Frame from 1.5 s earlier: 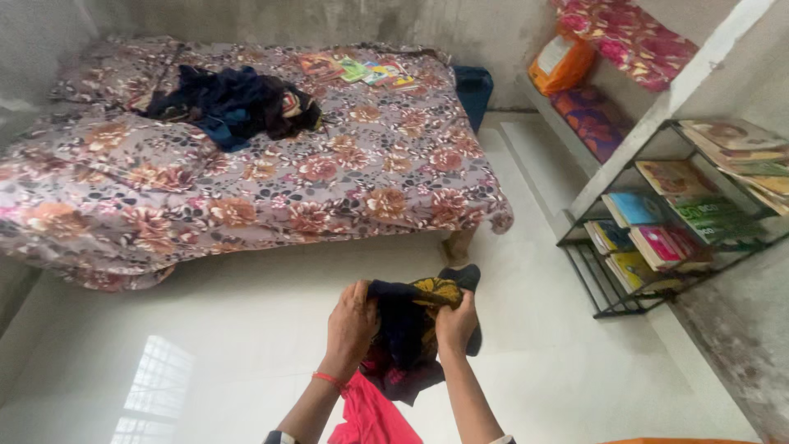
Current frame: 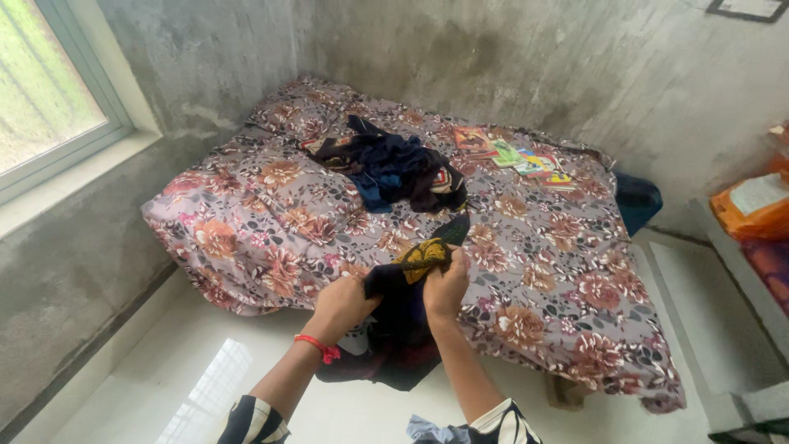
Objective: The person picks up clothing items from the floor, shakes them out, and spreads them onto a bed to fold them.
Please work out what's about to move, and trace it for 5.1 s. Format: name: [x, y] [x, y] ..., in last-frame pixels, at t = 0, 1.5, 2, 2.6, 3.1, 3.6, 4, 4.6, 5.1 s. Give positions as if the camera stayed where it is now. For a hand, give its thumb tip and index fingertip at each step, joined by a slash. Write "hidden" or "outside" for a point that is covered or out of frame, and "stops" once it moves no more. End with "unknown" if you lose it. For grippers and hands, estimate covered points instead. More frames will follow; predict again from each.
dark multicolored bundle of socks: [399, 314] [344, 149] [334, 107] [327, 160] stops
left hand: [377, 299]/[361, 294] [314, 99]/[310, 102] [305, 60]/[296, 56] [315, 106]/[303, 90] [335, 115]/[331, 95] [362, 131]/[362, 110] [387, 153]/[384, 126] [395, 184]/[393, 153] [370, 224]/[372, 190]
right hand: [435, 257]/[444, 247] [361, 80]/[364, 68] [349, 40]/[352, 26] [338, 106]/[356, 97] [358, 117]/[381, 114] [383, 127]/[409, 125] [407, 145]/[433, 140] [414, 174]/[441, 169] [395, 209]/[425, 201]

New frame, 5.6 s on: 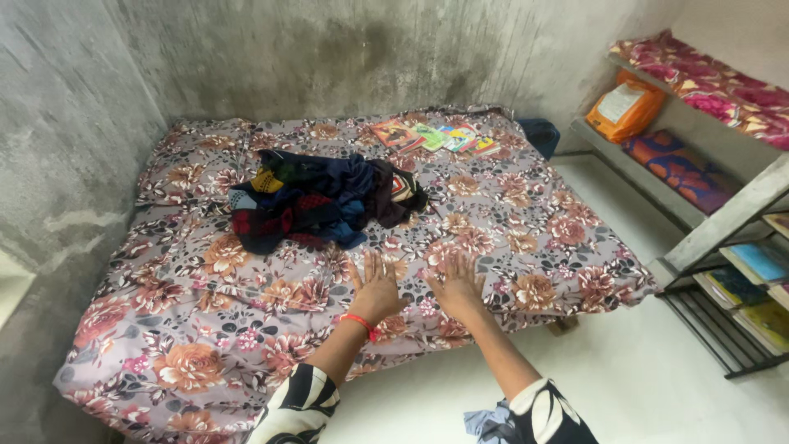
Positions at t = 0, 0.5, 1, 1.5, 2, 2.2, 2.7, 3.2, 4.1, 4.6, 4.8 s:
left hand: [410, 302]/[386, 260] [469, 331]/[435, 288] [535, 396]/[505, 343] outside/[526, 394] outside outside outside outside outside outside/[656, 405] outside/[645, 405]
right hand: [426, 277]/[450, 252] [481, 310]/[497, 284] [545, 353]/[555, 325] [576, 400]/[583, 364] outside/[598, 440] outside outside outside outside/[754, 438] outside/[704, 412] [691, 443]/[689, 408]

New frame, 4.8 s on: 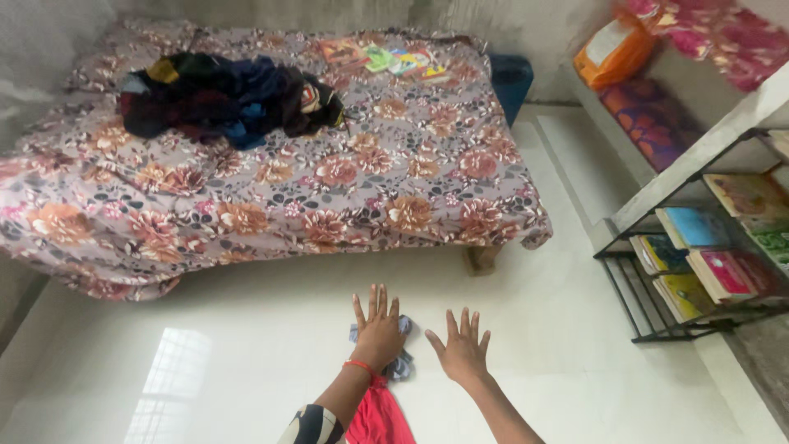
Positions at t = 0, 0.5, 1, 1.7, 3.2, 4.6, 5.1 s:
grey garment with dark waistband: [397, 355] [397, 355] [397, 355] [391, 332] [395, 377] [320, 347] [194, 335]
left hand: [404, 335]/[394, 297] [369, 342]/[372, 311] [373, 349]/[372, 327] [373, 334]/[376, 316] [389, 354]/[393, 333] [286, 312]/[287, 304] [128, 308]/[144, 299]
right hand: [427, 335]/[451, 311] [411, 342]/[429, 320] [394, 345]/[408, 330] [398, 350]/[406, 332] [387, 379]/[399, 366] [296, 304]/[315, 265] [209, 347]/[236, 293]

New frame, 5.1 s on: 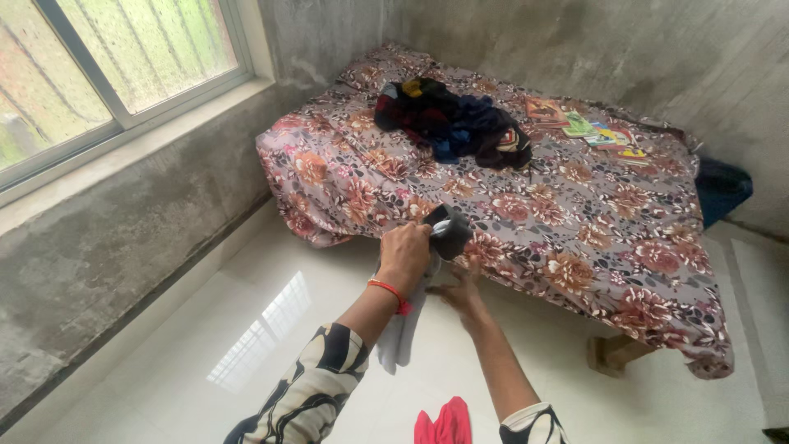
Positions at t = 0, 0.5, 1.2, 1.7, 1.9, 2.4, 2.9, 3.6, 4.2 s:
grey garment with dark waistband: [422, 277] [389, 248] [410, 202] [421, 163] [419, 148] [412, 116] [412, 92] [415, 117] [415, 117]
left hand: [423, 237]/[429, 236] [371, 193]/[383, 185] [383, 115]/[384, 118] [402, 103]/[401, 106] [399, 92]/[401, 94] [397, 64]/[398, 62] [392, 44]/[392, 39] [403, 56]/[400, 28] [427, 70]/[426, 42]
right hand: [424, 291]/[449, 264] [388, 288]/[396, 254] [448, 197]/[447, 209] [453, 125]/[454, 124] [448, 110]/[448, 111] [438, 73]/[440, 74] [432, 50]/[437, 51] [417, 67]/[430, 61] [443, 71]/[461, 67]

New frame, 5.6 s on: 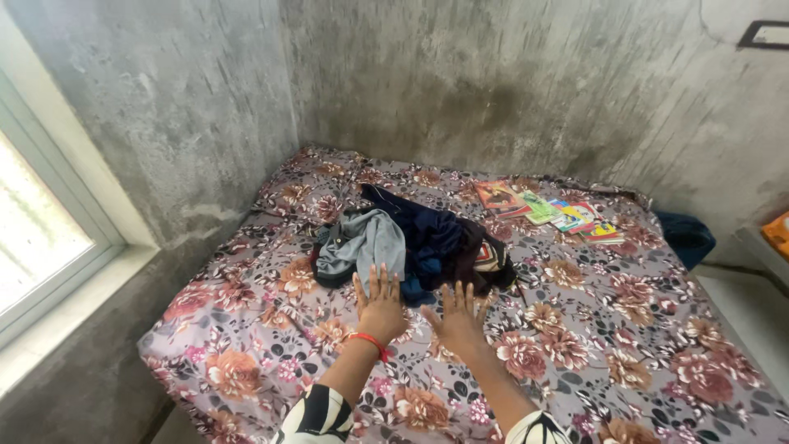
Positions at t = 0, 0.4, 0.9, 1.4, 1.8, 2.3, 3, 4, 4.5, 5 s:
left hand: [403, 308]/[393, 272] [401, 355]/[389, 304] [425, 408]/[414, 349] outside outside outside outside outside outside outside
right hand: [423, 308]/[448, 281] [424, 354]/[450, 325] [470, 406]/[494, 368] outside outside outside outside outside outside outside

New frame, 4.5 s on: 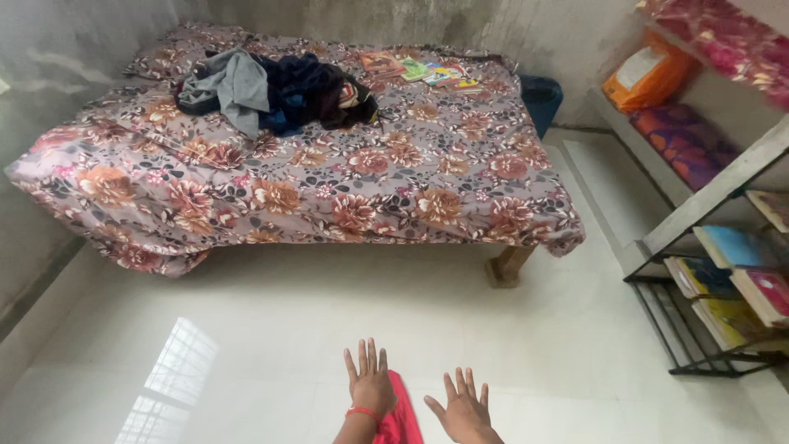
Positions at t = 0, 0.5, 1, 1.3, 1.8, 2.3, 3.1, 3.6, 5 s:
red garment: [397, 416] [397, 416] [397, 416] [393, 399] [385, 409] [384, 421] [392, 416] [328, 358] [218, 169]
left hand: [383, 393]/[378, 350] [372, 395]/[368, 369] [379, 382]/[377, 359] [386, 414]/[383, 385] [376, 388]/[379, 377] [358, 405]/[356, 392] [365, 409]/[331, 433] [212, 343]/[183, 372] [87, 55]/[72, 83]
right hand: [426, 397]/[448, 373] [413, 384]/[431, 367] [395, 384]/[406, 363] [398, 406]/[402, 393] [405, 397]/[409, 393] [398, 407]/[401, 399] [455, 374]/[446, 366] [384, 300]/[381, 292] [254, 86]/[260, 90]

